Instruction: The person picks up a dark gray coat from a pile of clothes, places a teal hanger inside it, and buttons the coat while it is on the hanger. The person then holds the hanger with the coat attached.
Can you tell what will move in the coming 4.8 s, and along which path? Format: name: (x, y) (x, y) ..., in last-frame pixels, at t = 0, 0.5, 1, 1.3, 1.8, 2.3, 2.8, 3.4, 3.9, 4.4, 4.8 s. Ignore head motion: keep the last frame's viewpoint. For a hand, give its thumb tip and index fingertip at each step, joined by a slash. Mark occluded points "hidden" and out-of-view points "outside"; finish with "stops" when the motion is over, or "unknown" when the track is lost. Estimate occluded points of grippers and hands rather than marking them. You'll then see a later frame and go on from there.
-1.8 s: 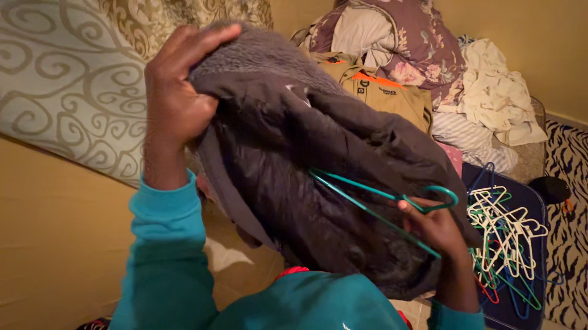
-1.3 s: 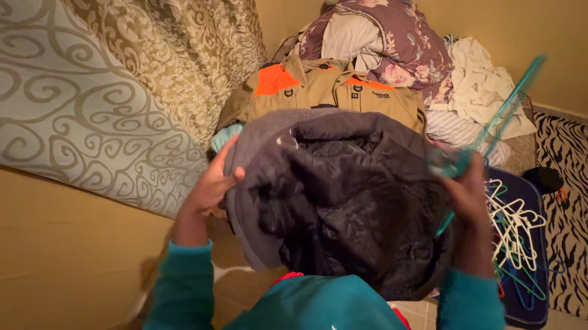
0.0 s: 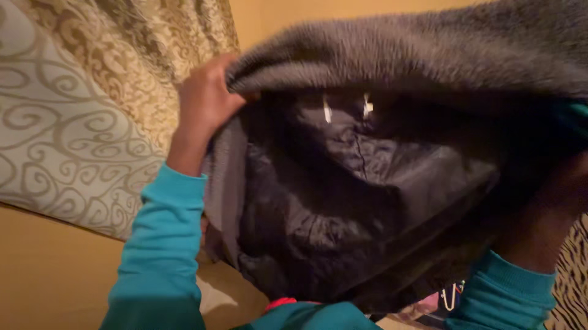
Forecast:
dark gray coat with fleece collar: (367, 165) (349, 200) (350, 204) (362, 216) (381, 223) (381, 222) (439, 188) (360, 185) (324, 189) (320, 185) (364, 162)
teal plastic hanger: hidden (466, 194) (453, 211) (396, 189) (390, 183) (379, 174) (362, 132) (315, 103) (328, 125) (344, 120) (426, 77)
left hand: (255, 91)/(235, 56) (290, 122)/(279, 126) (294, 110)/(305, 117) (341, 166)/(347, 150) (367, 185)/(355, 162) (385, 180)/(370, 164) (372, 151)/(339, 134) (320, 119)/(307, 100) (269, 137)/(267, 119) (253, 151)/(246, 118) (135, 87)/(124, 77)

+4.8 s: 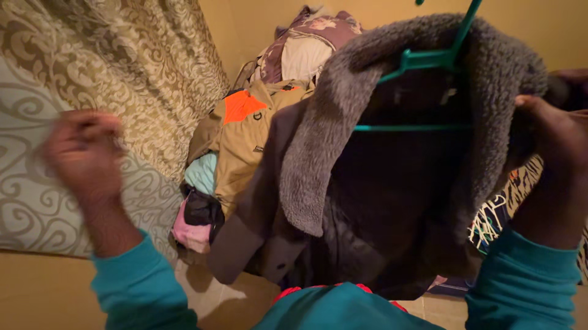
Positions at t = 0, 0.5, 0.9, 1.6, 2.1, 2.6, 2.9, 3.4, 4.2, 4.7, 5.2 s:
dark gray coat with fleece collar: (386, 170) (378, 161) (327, 167) (319, 162) (333, 170) (338, 173) (335, 168) (336, 169) (313, 185) (314, 180) (323, 176)
teal plastic hanger: (424, 73) (457, 45) (333, 53) (322, 98) stops
left hand: (141, 126)/(128, 117) (205, 167)/(209, 148) (239, 136)/(218, 124) (280, 212)/(268, 203) (320, 201)/(315, 199) (328, 260)/(321, 250) (324, 274)/(310, 264) (299, 253)/(271, 244) (273, 285)/(270, 264) (312, 275)/(305, 260) (311, 225)/(309, 210)
right hand: (520, 103)/(551, 80) (549, 78)/(549, 66) (389, 68)/(410, 63) (390, 247)/(408, 222) (386, 222)/(395, 230) (356, 272)/(356, 257) (362, 293)/(358, 263) (332, 262)/(340, 250) (373, 242)/(378, 230) (329, 254)/(333, 250) (330, 241)/(340, 233)

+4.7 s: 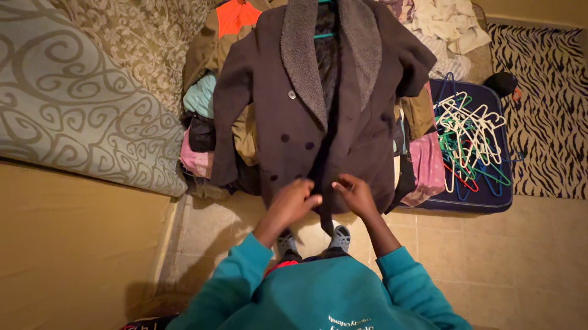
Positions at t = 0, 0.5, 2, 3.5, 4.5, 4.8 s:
dark gray coat with fleece collar: (322, 105) (330, 103) (343, 89) (337, 87) (340, 77) (339, 81)
left hand: (318, 199)/(311, 186) (317, 153)/(315, 138) (340, 103)/(331, 114) (344, 130)/(345, 124) (357, 115)/(361, 109) (352, 120)/(355, 114)
right hand: (334, 182)/(339, 179) (335, 171)/(345, 164) (373, 135)/(375, 130) (361, 128)/(371, 132) (365, 125)/(368, 118) (363, 120)/(366, 114)

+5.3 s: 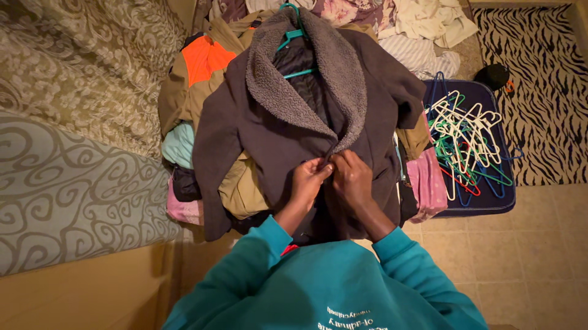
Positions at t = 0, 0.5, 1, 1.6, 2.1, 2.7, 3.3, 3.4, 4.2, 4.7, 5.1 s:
dark gray coat with fleece collar: (308, 124) (304, 122) (306, 120) (318, 123) (326, 126) (334, 130) (328, 128) (325, 128) (318, 131) stops
left hand: (331, 166)/(330, 158) (330, 163)/(333, 158) (332, 152)/(329, 147) (329, 139)/(328, 124) (339, 190)/(337, 180) (335, 186)/(336, 183) (354, 195)/(354, 189) (352, 194)/(353, 188) (340, 191)/(337, 188) (335, 191)/(332, 185) (342, 193)/(340, 189)
right hand: (334, 165)/(333, 157) (339, 161)/(343, 160) (348, 157)/(349, 157) (360, 188)/(370, 176) (359, 194)/(372, 179) (386, 199)/(389, 195) (362, 194)/(366, 190) (361, 197)/(362, 189) (345, 197)/(347, 192) (344, 197)/(351, 192) (359, 192)/(366, 193)

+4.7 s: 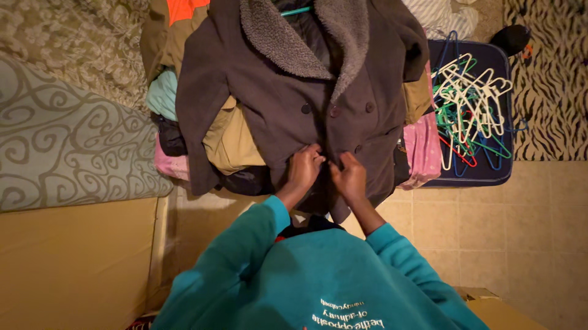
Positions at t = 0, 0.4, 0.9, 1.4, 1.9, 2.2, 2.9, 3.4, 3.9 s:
left hand: (322, 157)/(319, 151) (327, 160)/(325, 155) (350, 160)/(351, 153) (341, 159)/(338, 151) (331, 157)/(329, 151) (337, 161)/(335, 153) (337, 161)/(337, 152) (340, 158)/(339, 153) (343, 158)/(342, 156)
right hand: (330, 164)/(338, 159) (345, 159)/(352, 161) (359, 159)/(365, 158) (346, 162)/(350, 161) (338, 161)/(343, 159) (345, 163)/(345, 156) (345, 161)/(349, 157) (347, 162)/(354, 158) (348, 168)/(350, 160)

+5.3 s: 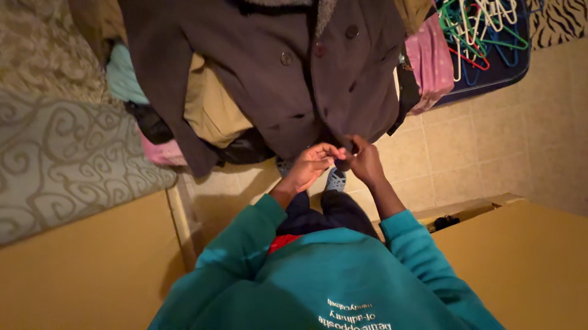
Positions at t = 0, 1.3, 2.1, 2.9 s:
dark gray coat with fleece collar: (285, 60) (315, 89) (274, 43) (261, 30)
left hand: (330, 162)/(333, 156) (355, 198)/(353, 188) (146, 15)/(134, 1) outside
right hand: (338, 157)/(345, 141) (387, 202)/(389, 190) (315, 111)/(315, 104) outside

